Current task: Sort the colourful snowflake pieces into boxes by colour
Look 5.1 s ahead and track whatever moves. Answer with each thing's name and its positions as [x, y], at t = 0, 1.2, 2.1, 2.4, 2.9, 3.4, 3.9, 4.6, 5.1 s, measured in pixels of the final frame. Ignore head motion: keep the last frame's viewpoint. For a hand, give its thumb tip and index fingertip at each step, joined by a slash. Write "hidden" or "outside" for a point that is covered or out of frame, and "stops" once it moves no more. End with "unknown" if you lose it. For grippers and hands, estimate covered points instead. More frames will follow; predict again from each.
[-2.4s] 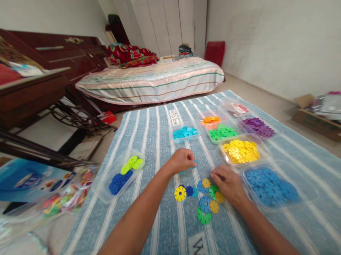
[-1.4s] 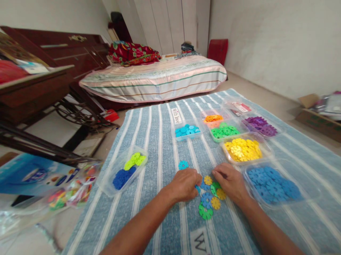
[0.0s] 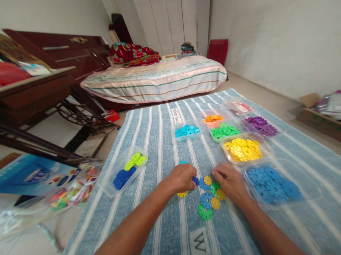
large yellow snowflake piece: [182, 193] [182, 193] [200, 179] hidden hidden hidden hidden hidden hidden
small dark blue snowflake piece: hidden hidden hidden [183, 186] [185, 187] [175, 183] hidden hidden hidden
small pale blue snowflake piece: hidden hidden [183, 195] [183, 195] [183, 195] [183, 195] [183, 195] [184, 194] [181, 134]
left hand: [193, 184]/[193, 181] [163, 185]/[162, 186] [201, 180]/[196, 181] [207, 160]/[206, 161] [183, 190]/[182, 187] [177, 183]/[173, 186] [119, 176]/[118, 179] [182, 198]/[182, 198] [180, 138]/[178, 139]

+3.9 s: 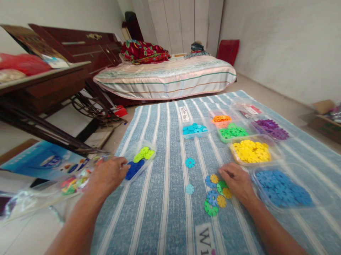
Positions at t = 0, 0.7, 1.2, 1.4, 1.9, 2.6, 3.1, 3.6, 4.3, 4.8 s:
large turquoise snowflake piece: [190, 163] [190, 163] [190, 163] [190, 163] [190, 161] [192, 127] hidden hidden hidden hidden
small pale blue snowflake piece: [190, 189] [190, 188] [191, 130] hidden hidden hidden hidden hidden hidden hidden
left hand: [130, 165]/[128, 168] [189, 192]/[188, 192] [190, 134]/[188, 135] [191, 143]/[189, 144] [189, 165]/[188, 161] [193, 131]/[192, 133] [215, 179]/[213, 176] [212, 176]/[212, 177] [223, 163]/[223, 163] [210, 179]/[210, 177]

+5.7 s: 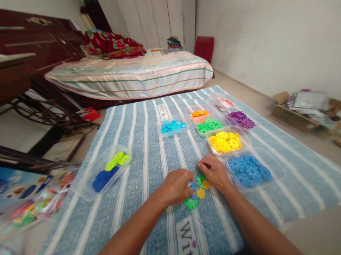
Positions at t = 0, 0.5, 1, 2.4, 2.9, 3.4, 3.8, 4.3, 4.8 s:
large green snowflake piece: [191, 203] [191, 203] [191, 203] [191, 203] [188, 190] [202, 129] hidden hidden hidden
small yellow snowflake piece: [206, 184] [206, 184] [206, 184] [206, 184] [206, 184] [206, 184] [206, 184] [207, 183] [221, 140]
left hand: [190, 191]/[192, 187] [188, 189]/[185, 187] [215, 172]/[214, 174] [189, 192]/[189, 192] [190, 187]/[186, 186] [202, 132]/[201, 133] [201, 175]/[199, 179] [203, 185]/[202, 186] [217, 140]/[217, 141]

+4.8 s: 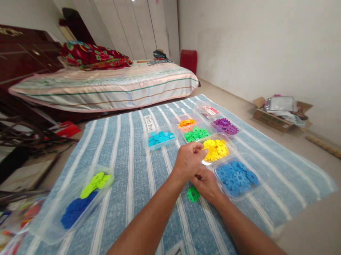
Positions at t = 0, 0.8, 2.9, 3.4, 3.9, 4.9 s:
clear box of dark blue and lime pieces: [78, 203] [78, 203] [173, 166] [173, 163] stops
left hand: [204, 152]/[204, 153] [187, 199]/[185, 198] [153, 164]/[150, 158] [145, 143]/[145, 149] [144, 145]/[145, 149] [141, 144]/[142, 150]
right hand: [190, 175]/[191, 180] [190, 176]/[190, 182] [186, 199]/[184, 203] [254, 157]/[256, 156] [241, 148]/[241, 147] [180, 105]/[180, 108]

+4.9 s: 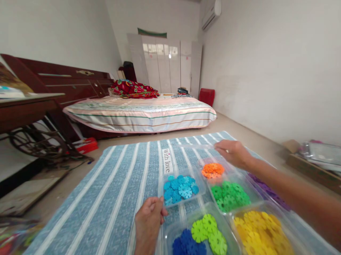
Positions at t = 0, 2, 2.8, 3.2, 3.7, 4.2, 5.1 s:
plain translucent lid: [205, 148] [180, 183] stops
clear lid with dark red label: hidden hidden hidden hidden [230, 150] [238, 148] [232, 186]

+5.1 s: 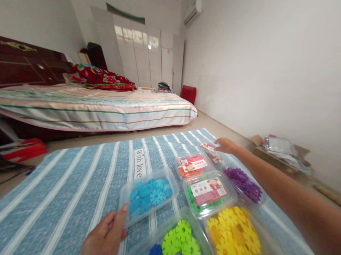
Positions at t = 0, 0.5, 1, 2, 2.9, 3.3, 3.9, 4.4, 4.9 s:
clear lid with pink and white label: [211, 150] [210, 148] [224, 142] [246, 179] stops
clear lid with maroon label: hidden hidden [214, 154] [213, 154] [222, 137] [268, 218] [260, 227] [264, 250] outside
right hand: [214, 147]/[214, 145] [210, 149]/[210, 147] [231, 146]/[231, 148] [214, 154]/[216, 150] [220, 151]/[219, 131] outside/[251, 198] outside/[244, 209] outside/[244, 227] outside/[234, 236]

